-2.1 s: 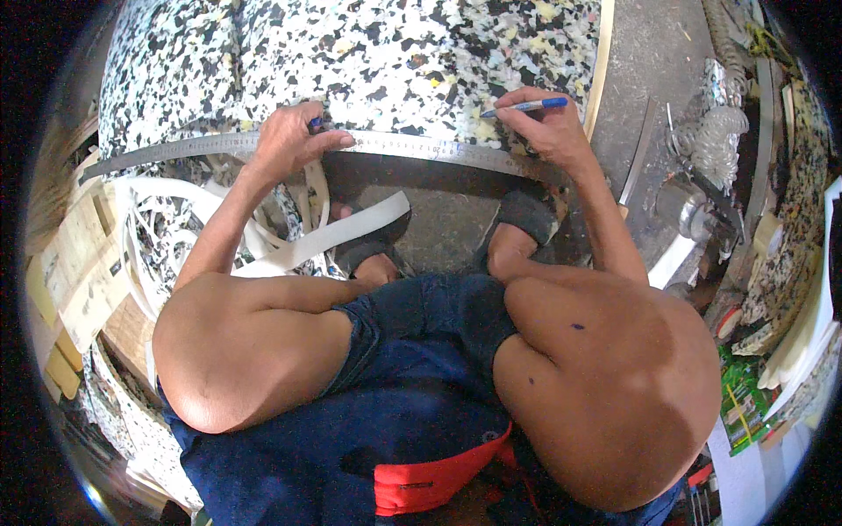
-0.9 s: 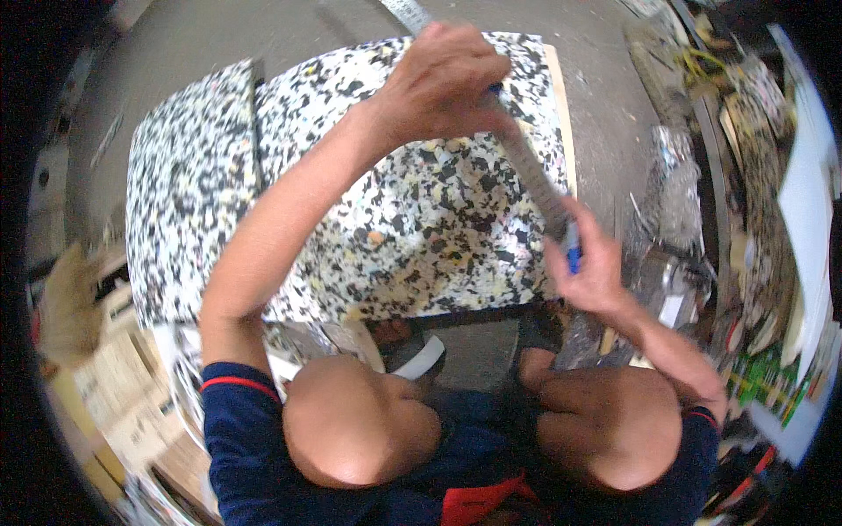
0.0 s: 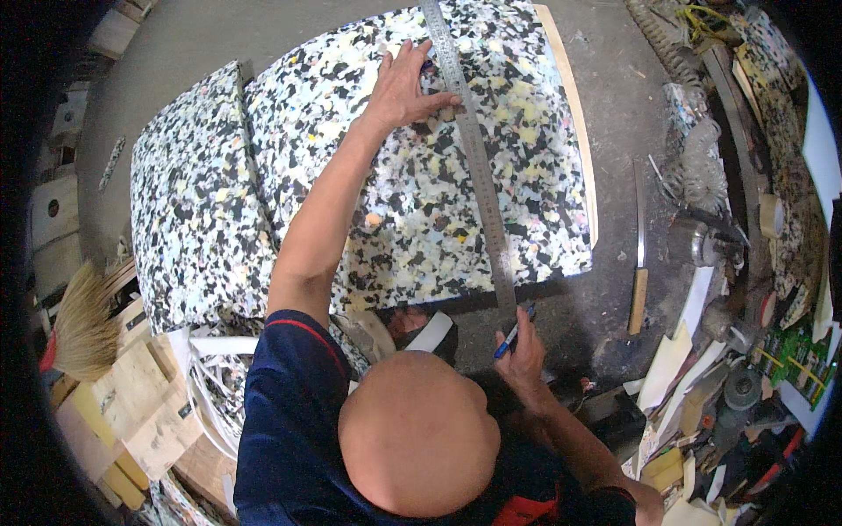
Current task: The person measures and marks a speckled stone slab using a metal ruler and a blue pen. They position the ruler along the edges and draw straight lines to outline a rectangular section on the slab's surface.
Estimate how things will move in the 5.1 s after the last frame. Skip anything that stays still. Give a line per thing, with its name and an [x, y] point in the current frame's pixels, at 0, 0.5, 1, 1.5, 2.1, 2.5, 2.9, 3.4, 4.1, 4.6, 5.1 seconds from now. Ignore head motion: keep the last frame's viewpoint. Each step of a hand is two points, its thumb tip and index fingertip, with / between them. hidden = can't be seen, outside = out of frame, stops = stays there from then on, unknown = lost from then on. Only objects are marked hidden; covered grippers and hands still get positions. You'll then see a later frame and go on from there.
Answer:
long metal ruler: [475, 151] [474, 167] [483, 210] [480, 216] [478, 179] [476, 144] [475, 131] [475, 132] [490, 183] [482, 145] [474, 125]
blue pen: [513, 334] [508, 335] [508, 333] [504, 334] [540, 343] [548, 106] [471, 21] [475, 29] [526, 301] [528, 223] outside
left hand: [456, 100]/[426, 41] [452, 105]/[432, 44] [445, 94]/[426, 39] [448, 96]/[426, 39] [457, 113]/[438, 45] [469, 121]/[442, 67] [471, 129]/[441, 70] [470, 125]/[439, 74] [465, 113]/[442, 48] [470, 123]/[449, 54] [474, 126]/[441, 73]
right hand: [498, 336]/[521, 306] [493, 337]/[514, 308] [492, 341]/[515, 307] [489, 340]/[510, 307] [531, 343]/[540, 310] [528, 107]/[532, 94] [465, 22]/[467, 9] [471, 34]/[467, 22] [538, 327]/[530, 304] [521, 220]/[525, 227] outside

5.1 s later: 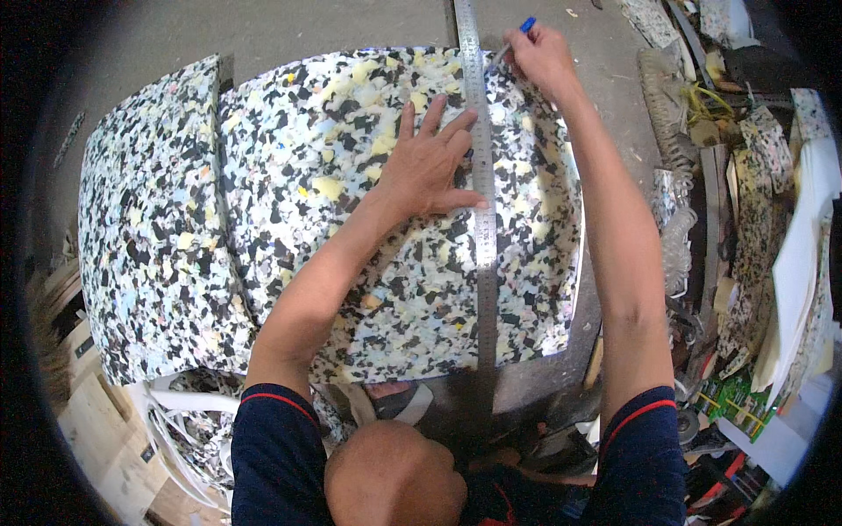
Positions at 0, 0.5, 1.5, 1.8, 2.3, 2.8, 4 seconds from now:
long metal ruler: [484, 204] [481, 230] [438, 295] [325, 374] [290, 394] [334, 352] [335, 349]
blue pen: [510, 45] [543, 127] [577, 285] [597, 278] [602, 243] [585, 338] [503, 329]
blue pen cap: hidden hidden hidden hidden [241, 385] [226, 385] [226, 359]
speckled slab: [329, 210] [329, 210] [352, 208] [313, 225] [308, 193] [340, 277] [340, 277]
left hand: [485, 205]/[458, 134] [473, 187]/[471, 116] [442, 297]/[436, 256] [339, 378]/[285, 346] [273, 397]/[238, 379] [255, 382]/[224, 387] [251, 357]/[220, 360]
right hand: [507, 36]/[510, 49] [512, 127]/[504, 114] [552, 290]/[561, 281] [570, 282]/[571, 259] [591, 246]/[612, 230] [575, 334]/[585, 322] [492, 329]/[521, 296]

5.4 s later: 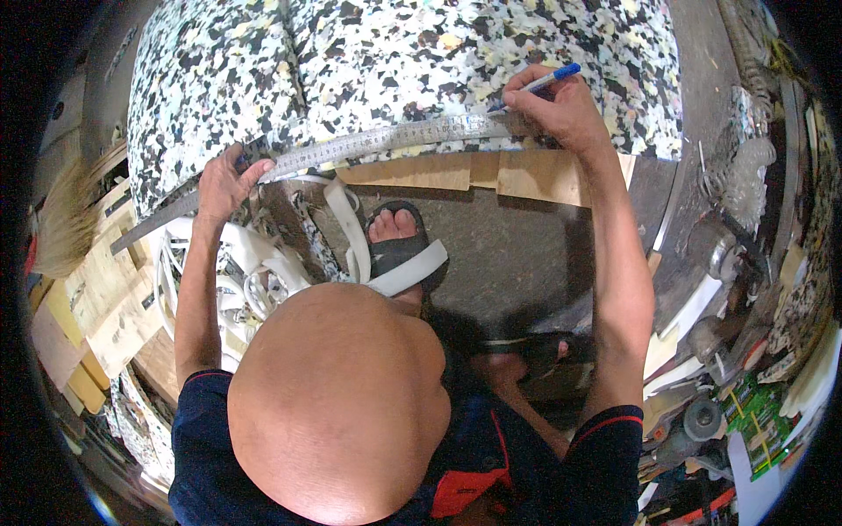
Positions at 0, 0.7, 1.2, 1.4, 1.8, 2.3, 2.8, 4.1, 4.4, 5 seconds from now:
long metal ruler: [316, 154] [321, 169] [324, 181] [323, 180] [326, 183] [337, 160] outside outside outside outside
blue pen: [537, 85] [532, 88] [532, 89] [532, 90] [536, 83] [550, 153] [502, 139] outside outside outside
blue pen cap: [243, 162] [246, 181] [250, 195] [250, 193] [256, 191] [247, 180] outside outside outside outside
left hand: [271, 163]/[238, 166] [275, 181]/[246, 184] [277, 196]/[256, 178] [277, 192]/[255, 173] [278, 189]/[260, 179] [279, 177]/[247, 186] outside outside outside outside
right hand: [506, 98]/[511, 96] [503, 99]/[507, 97] [504, 98]/[507, 98] [503, 100]/[505, 99] [502, 90]/[508, 89] [535, 146]/[538, 115] [487, 142]/[501, 106] outside outside outside

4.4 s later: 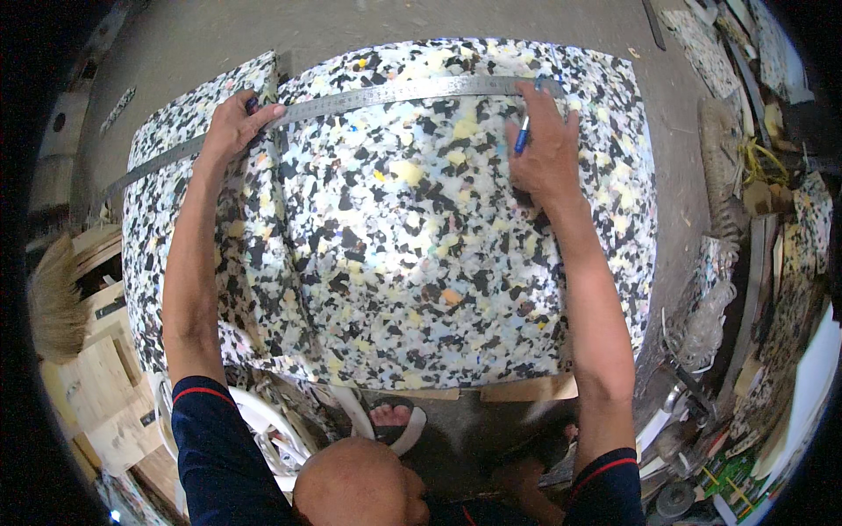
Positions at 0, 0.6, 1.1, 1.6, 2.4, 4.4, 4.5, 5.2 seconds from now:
long metal ruler: [329, 103] [324, 108] [326, 109] [326, 109] [328, 108] [368, 382] [368, 379] [375, 351]
blue pen: [529, 116] [513, 38] [505, 47] [504, 47] [511, 44] [645, 383] [645, 381] [632, 375]
blue pen cap: [251, 103] [258, 105] [257, 106] [258, 106] [257, 109] [266, 391] [263, 387] [280, 357]
left hand: [284, 107]/[253, 117] [292, 110]/[262, 114] [292, 109]/[261, 116] [291, 109]/[261, 118] [289, 110]/[257, 120] [294, 380]/[266, 388] [292, 379]/[265, 387] [305, 356]/[278, 361]
right hand: [507, 123]/[525, 86] [484, 49]/[483, 53] [482, 53]/[483, 60] [482, 56]/[482, 63] [486, 50]/[488, 54] [640, 372]/[639, 365] [640, 371]/[640, 364] [624, 367]/[624, 361]

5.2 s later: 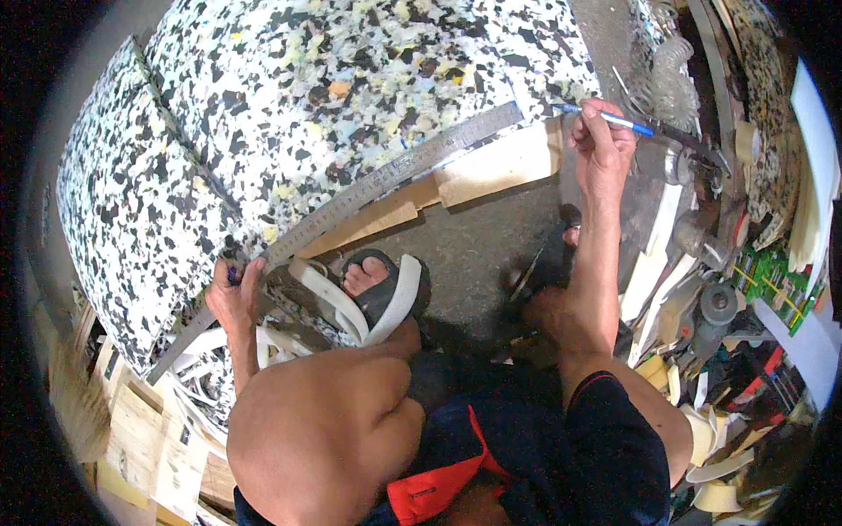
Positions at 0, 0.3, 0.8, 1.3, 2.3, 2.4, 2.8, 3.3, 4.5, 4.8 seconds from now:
long metal ruler: [322, 218] [326, 214] [312, 226] [312, 224] [311, 225] [309, 226] [310, 223] [308, 216] [307, 216] [299, 226]
blue pen: [604, 117] [600, 113] [577, 103] [463, 107] [455, 108] [453, 107] [447, 106] [443, 136] [465, 115] [446, 105]
blue pen cap: [234, 274] [234, 271] [238, 268] [239, 266] [242, 266] [243, 265] [240, 264] [232, 266] [235, 255] [238, 261]
left hand: [256, 259]/[235, 280] [259, 255]/[235, 275] [262, 253]/[239, 276] [266, 252]/[241, 270] [265, 253]/[241, 274] [266, 253]/[242, 274] [264, 251]/[242, 272] [255, 254]/[236, 265] [261, 245]/[234, 259] [264, 248]/[241, 268]
right hand: [588, 109]/[586, 104] [582, 106]/[581, 99] [557, 98]/[553, 89] [440, 124]/[439, 119] [433, 125]/[433, 123] [433, 125]/[432, 123] [423, 123]/[427, 123] [423, 148]/[426, 145] [435, 133]/[435, 128] [424, 120]/[425, 117]

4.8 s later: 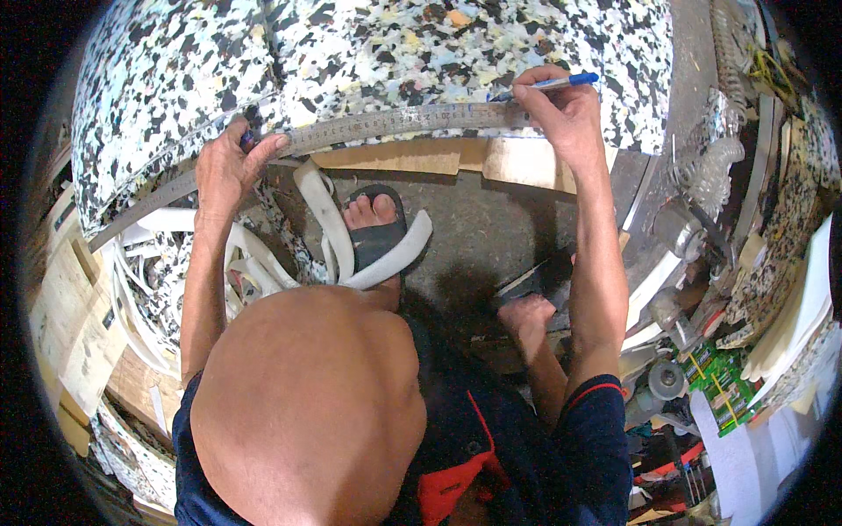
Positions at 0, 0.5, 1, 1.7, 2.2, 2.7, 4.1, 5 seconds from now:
long metal ruler: [329, 131] [329, 131] [330, 135] [337, 143] [333, 145] [339, 198] outside outside
blue pen: [545, 87] [542, 88] [539, 90] [545, 89] [542, 89] [669, 135] outside hidden
blue pen cap: [247, 139] [248, 138] [244, 141] [248, 153] [245, 154] [210, 190] hidden hidden
left hand: [283, 136]/[245, 149] [281, 137]/[243, 147] [277, 141]/[242, 151] [279, 152]/[248, 160] [277, 153]/[246, 162] [262, 189]/[216, 205] outside outside
right hand: [520, 89]/[518, 87] [515, 92]/[513, 90] [512, 92]/[512, 92] [515, 91]/[513, 89] [511, 92]/[508, 88] [640, 99]/[643, 72] outside unknown

